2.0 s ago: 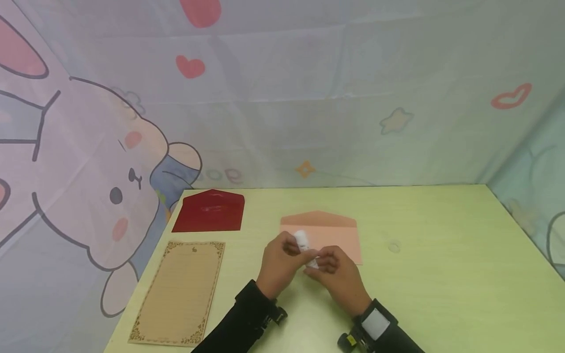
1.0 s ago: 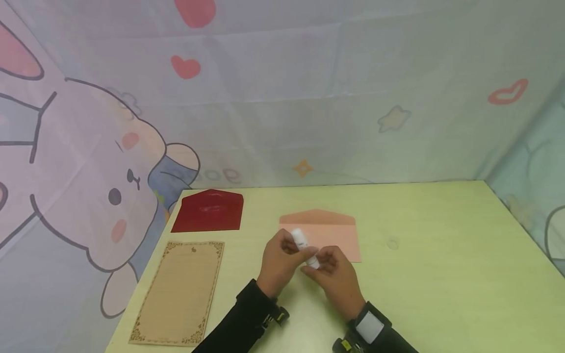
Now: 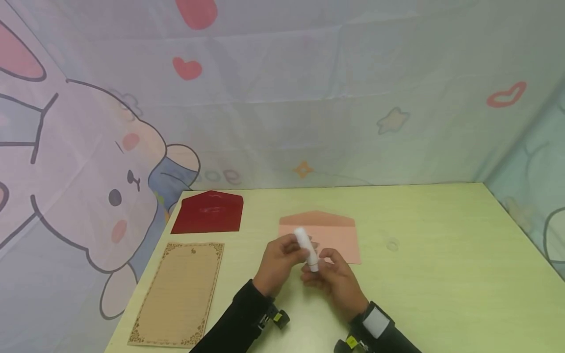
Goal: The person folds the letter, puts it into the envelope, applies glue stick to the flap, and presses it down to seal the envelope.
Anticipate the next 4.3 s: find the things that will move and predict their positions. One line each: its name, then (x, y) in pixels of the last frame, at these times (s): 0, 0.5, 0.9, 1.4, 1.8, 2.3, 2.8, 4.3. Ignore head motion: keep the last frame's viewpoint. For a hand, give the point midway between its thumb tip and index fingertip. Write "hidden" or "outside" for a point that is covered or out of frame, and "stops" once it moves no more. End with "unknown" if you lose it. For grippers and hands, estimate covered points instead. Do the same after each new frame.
white glue stick: (307, 249) (316, 247) (347, 218) (328, 221) (312, 218) (314, 218) (332, 218) (334, 219)
left hand: (316, 241) (321, 240) (301, 241) (303, 248) stops
right hand: (322, 253) (320, 243) (347, 215) (330, 216) (317, 216) (321, 217) (335, 218) (337, 220)

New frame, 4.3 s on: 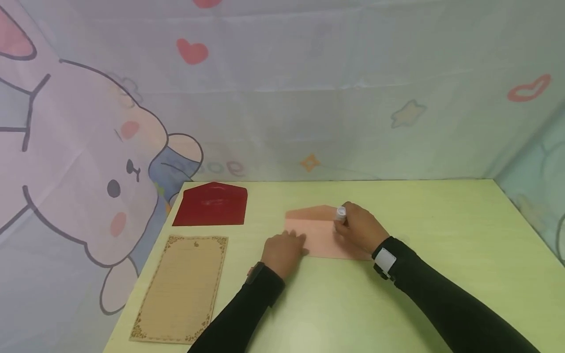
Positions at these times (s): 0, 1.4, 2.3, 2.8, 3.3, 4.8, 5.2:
white glue stick: (341, 216) (338, 211) (341, 217) (350, 220) (330, 230) (316, 235) (321, 239)
left hand: (310, 243) (309, 242) (309, 242) (310, 240) (336, 227) (323, 225) (327, 234)
right hand: (344, 216) (339, 213) (342, 217) (353, 216) (337, 235) (329, 247) (328, 250)

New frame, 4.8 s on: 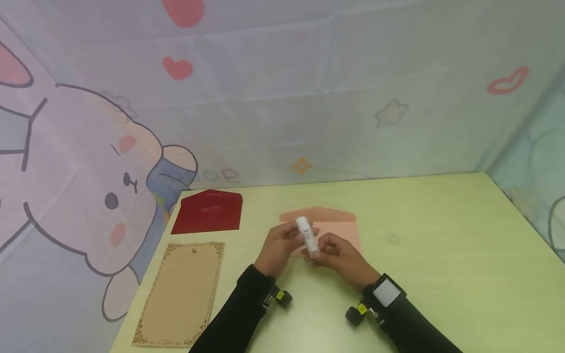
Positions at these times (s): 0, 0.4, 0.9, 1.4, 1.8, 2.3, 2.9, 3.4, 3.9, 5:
white glue stick: (308, 236) (313, 239) (309, 238) (314, 236) (314, 235) (313, 235) (363, 239) (373, 240) stops
left hand: (315, 226) (319, 234) (315, 227) (317, 233) (318, 231) (319, 229) (285, 211) (286, 212) (295, 211) (315, 229)
right hand: (321, 247) (321, 250) (321, 247) (324, 249) (322, 248) (330, 242) (381, 247) (388, 249) (369, 218) (321, 229)

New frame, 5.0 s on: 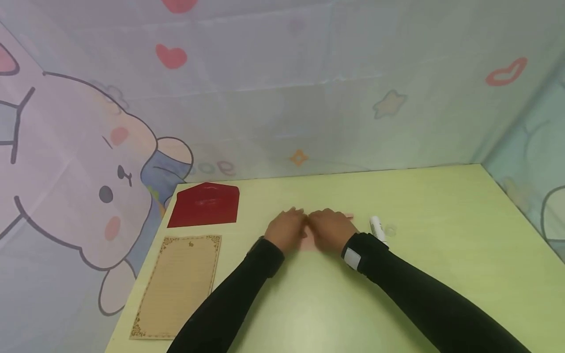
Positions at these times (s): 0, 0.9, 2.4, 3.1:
left hand: (312, 223) (303, 232) (308, 231) (290, 231)
right hand: (317, 223) (347, 225) (321, 227) unknown

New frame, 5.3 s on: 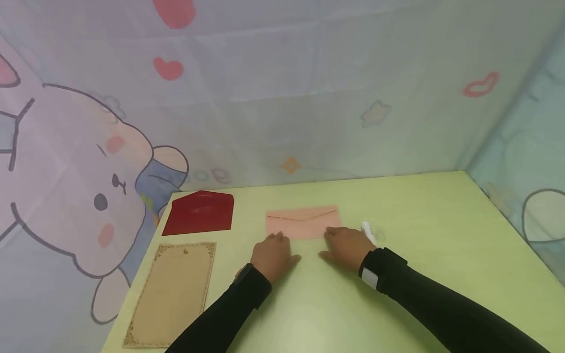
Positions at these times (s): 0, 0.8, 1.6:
pink envelope: (304, 224) (300, 204) (300, 202)
left hand: (299, 247) (299, 230) (292, 227)
right hand: (330, 240) (322, 224) (320, 238)

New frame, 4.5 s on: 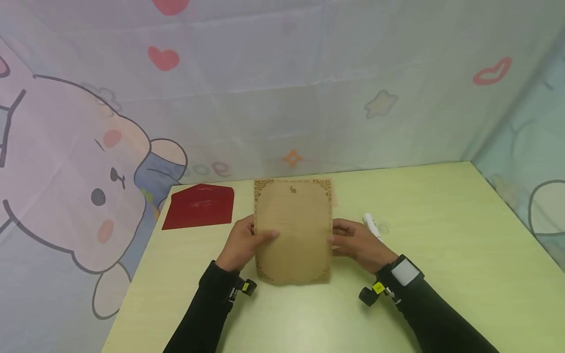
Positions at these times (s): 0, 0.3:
right hand: (327, 231) (315, 229)

